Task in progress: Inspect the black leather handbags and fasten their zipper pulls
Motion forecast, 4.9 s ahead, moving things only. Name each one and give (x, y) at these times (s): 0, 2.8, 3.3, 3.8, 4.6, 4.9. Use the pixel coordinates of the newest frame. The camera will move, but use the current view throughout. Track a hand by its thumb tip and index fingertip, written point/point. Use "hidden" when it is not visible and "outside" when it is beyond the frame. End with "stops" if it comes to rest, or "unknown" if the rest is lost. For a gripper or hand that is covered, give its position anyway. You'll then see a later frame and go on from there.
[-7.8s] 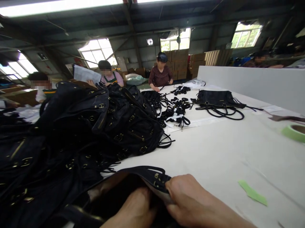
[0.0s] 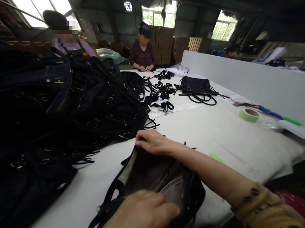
black leather handbag with gold buckles: (155, 187) (165, 175) (165, 173) (167, 167) (163, 186) (161, 189)
left hand: (178, 225)/(173, 212) (139, 162)/(139, 166) (142, 166)/(144, 165) (149, 163)/(149, 165) (132, 185)/(129, 194) (135, 188)/(128, 189)
right hand: (137, 143)/(138, 143) (155, 163)/(154, 164) (155, 167)/(154, 168) (153, 167)/(149, 167) (151, 169)/(148, 172) (150, 177)/(148, 181)

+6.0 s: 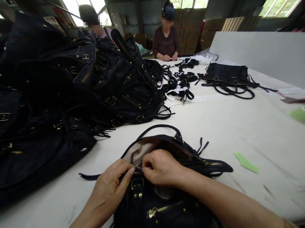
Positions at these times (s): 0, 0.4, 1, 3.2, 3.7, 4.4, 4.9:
black leather handbag with gold buckles: (164, 187) (162, 186) (160, 184) hidden hidden (175, 149) (167, 154)
black strap bundle with white wrap: hidden hidden hidden (167, 87) (164, 90) (125, 125) (124, 133)
left hand: (135, 169)/(134, 176) (135, 171)/(135, 176) (129, 166)/(131, 163) (167, 91)/(166, 90) (165, 91)/(163, 90) (109, 131)/(108, 129) (110, 133)/(108, 130)
right hand: (147, 170)/(145, 173) (140, 169)/(142, 170) (140, 169)/(137, 167) unknown

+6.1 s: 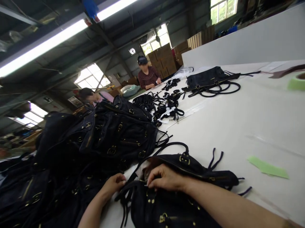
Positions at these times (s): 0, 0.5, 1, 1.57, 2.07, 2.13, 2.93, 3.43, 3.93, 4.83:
black leather handbag with gold buckles: (176, 196) (176, 197) (175, 197) (176, 196) (178, 194) (177, 195) (176, 198) (167, 198) (163, 200) (164, 203)
black strap bundle with white wrap: hidden hidden hidden (119, 164) (143, 158) (143, 159) (141, 161) (133, 173) (127, 178) (126, 183)
left hand: (129, 181)/(126, 182) (128, 190)/(126, 192) unknown
right hand: (147, 188)/(148, 187) (148, 190)/(147, 188) (148, 190)/(147, 188) (148, 181)/(147, 179) (149, 174)/(150, 174) (149, 174)/(150, 173) (150, 177)/(151, 174) (150, 177)/(147, 167) (147, 170)/(149, 169) (144, 181)/(143, 182)

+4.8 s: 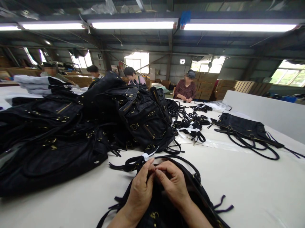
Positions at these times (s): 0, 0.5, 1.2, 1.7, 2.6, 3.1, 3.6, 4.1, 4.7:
left hand: (152, 172)/(153, 159) (152, 172)/(155, 160) (153, 172)/(157, 172) (152, 172)/(156, 170) (153, 174)/(156, 175) (153, 174)/(157, 176) (152, 176)/(156, 177) stops

